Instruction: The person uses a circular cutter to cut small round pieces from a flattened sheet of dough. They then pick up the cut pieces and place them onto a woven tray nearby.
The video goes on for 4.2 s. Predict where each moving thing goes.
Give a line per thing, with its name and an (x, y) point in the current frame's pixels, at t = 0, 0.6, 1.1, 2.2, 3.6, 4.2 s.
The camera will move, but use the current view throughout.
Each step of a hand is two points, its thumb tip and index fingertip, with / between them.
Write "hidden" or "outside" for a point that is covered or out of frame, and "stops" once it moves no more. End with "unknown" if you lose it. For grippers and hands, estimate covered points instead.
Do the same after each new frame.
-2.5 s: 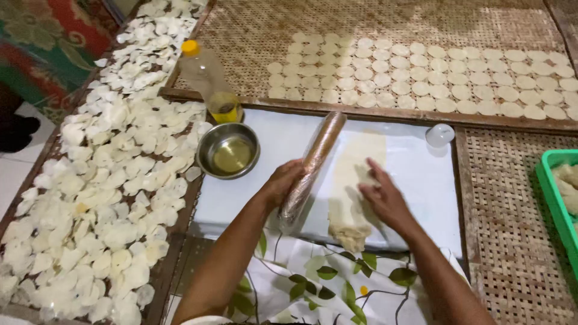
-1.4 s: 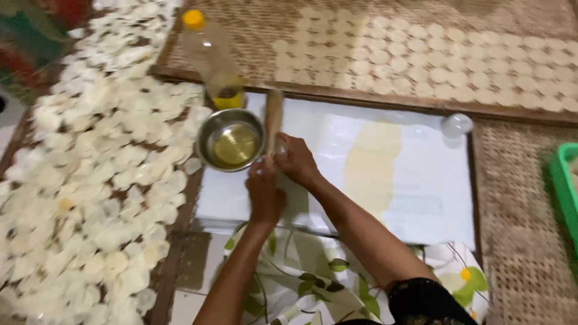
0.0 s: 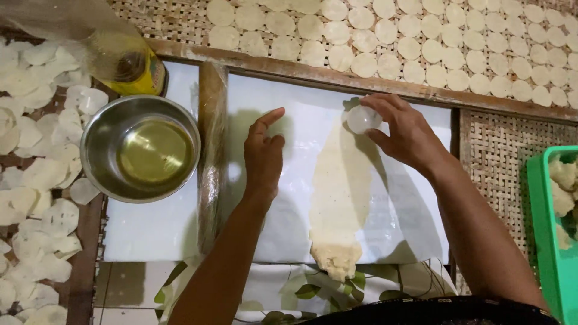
small translucent round cutter: (363, 119) (339, 122) (338, 126) (340, 123) (361, 139) (358, 145)
left hand: (280, 143)/(282, 111) (283, 140)/(286, 112) (283, 144)/(287, 114) (289, 148)/(294, 118) (292, 150)/(292, 121) (293, 152)/(296, 124)
right hand: (372, 132)/(361, 99) (359, 134)/(344, 107) (355, 135)/(342, 106) (357, 132)/(340, 104) (378, 155)/(368, 125) (377, 157)/(365, 127)

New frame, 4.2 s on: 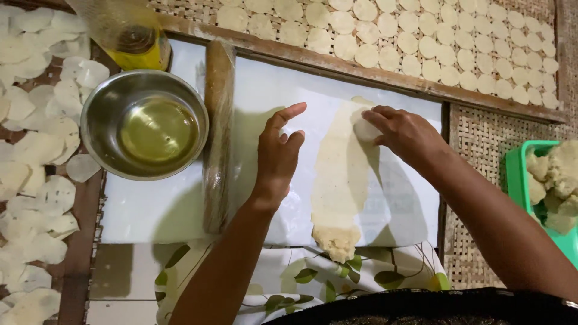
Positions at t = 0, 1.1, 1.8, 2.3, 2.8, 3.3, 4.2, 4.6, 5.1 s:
small translucent round cutter: (367, 129) (430, 107) (349, 136) (345, 136) (345, 133) (345, 129) (398, 141) (369, 150) (364, 146)
left hand: (301, 134)/(304, 105) (302, 138)/(309, 109) (306, 133)/(307, 101) (305, 134)/(307, 103) (306, 137)/(307, 105) (308, 137)/(309, 106) (313, 135)/(312, 103) (316, 134)/(314, 102) (315, 136)/(317, 105)
right hand: (376, 143)/(367, 113) (437, 117)/(432, 89) (361, 151)/(348, 118) (354, 151)/(342, 121) (355, 147)/(347, 121) (351, 146)/(351, 118) (404, 157)/(404, 120) (379, 166)/(368, 135) (371, 160)/(365, 132)

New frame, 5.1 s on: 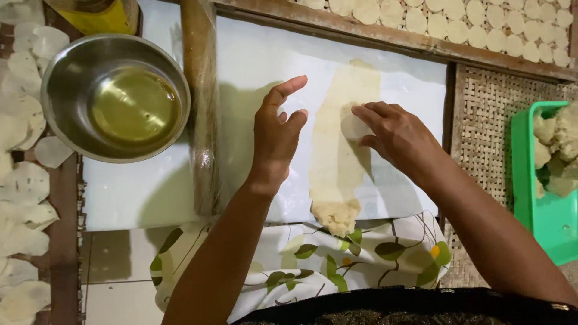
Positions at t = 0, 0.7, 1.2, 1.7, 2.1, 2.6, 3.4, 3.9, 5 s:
small translucent round cutter: (357, 125) (355, 128) (355, 132) (353, 128) (357, 130) (393, 106) (332, 134) stops
right hand: (364, 140)/(358, 109) (359, 144)/(359, 113) (369, 143)/(352, 119) (365, 139)/(350, 116) (364, 145)/(352, 113) (399, 129)/(400, 81) (347, 149)/(327, 121) (342, 150)/(329, 120) (342, 144)/(327, 118)

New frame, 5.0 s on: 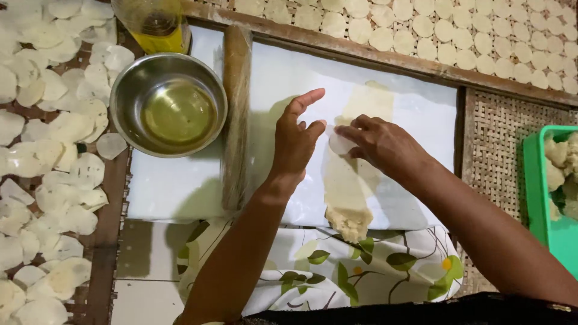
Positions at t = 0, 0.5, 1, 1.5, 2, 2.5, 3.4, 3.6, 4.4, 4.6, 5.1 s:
small translucent round cutter: (342, 143) (340, 140) (390, 146) (367, 169) (365, 166) (363, 169) (398, 154) (357, 176) (339, 182) stops
left hand: (325, 124)/(323, 90) (325, 125)/(323, 89) (321, 130)/(327, 100) (326, 128)/(326, 92) (332, 131)/(331, 96) (333, 133)/(332, 98) (331, 137)/(334, 104) (330, 136)/(332, 105) (333, 136)/(335, 99) (333, 136)/(334, 98) (332, 139)/(335, 107)
right hand: (353, 153)/(340, 129) (347, 156)/(344, 129) (399, 164)/(394, 123) (378, 185)/(369, 155) (371, 181)/(367, 152) (370, 185)/(366, 156) (406, 173)/(403, 131) (366, 193)/(354, 160) (351, 197)/(337, 170) (344, 198)/(343, 167) (345, 200)/(336, 167)

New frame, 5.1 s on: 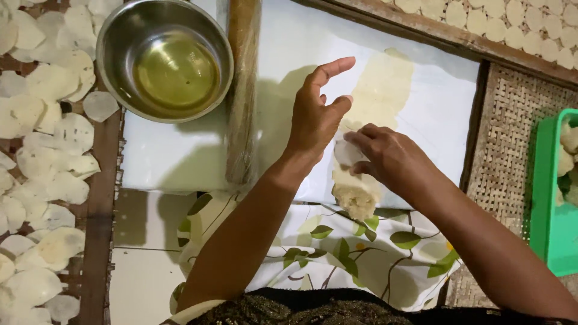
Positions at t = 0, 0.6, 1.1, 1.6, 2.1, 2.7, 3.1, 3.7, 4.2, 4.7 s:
small translucent round cutter: (349, 152) (462, 131) (383, 167) (373, 166) (374, 163) (381, 166) (471, 143) (467, 137) (460, 143) (460, 143)
right hand: (354, 173)/(347, 137) (452, 153)/(462, 105) (387, 187)/(376, 153) (384, 187)/(369, 154) (371, 183)/(374, 150) (376, 186)/(373, 152) (450, 158)/(456, 124) (452, 124)/(452, 104) (396, 44)/(388, 34) (397, 46)/(400, 40)

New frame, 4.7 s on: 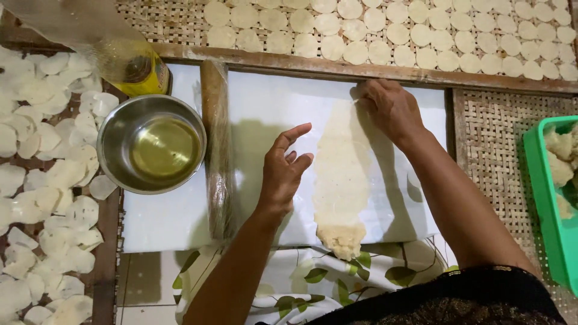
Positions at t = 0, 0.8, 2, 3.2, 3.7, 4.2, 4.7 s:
thin scrap of dough: (359, 95) (414, 134) (381, 146) (369, 127) (365, 113) (357, 137) (356, 139)
left hand: (311, 159)/(310, 126) (315, 159)/(317, 129) (315, 159)/(314, 124) (316, 161)/(316, 128) (317, 162)/(316, 127) (319, 163)/(318, 128) (346, 171)/(357, 157)
right hand: (361, 100)/(361, 95) (437, 137)/(434, 128) (386, 150)/(387, 142) (372, 124)/(376, 112) (364, 111)/(366, 109) (365, 143)/(359, 137) (363, 147)/(357, 141)

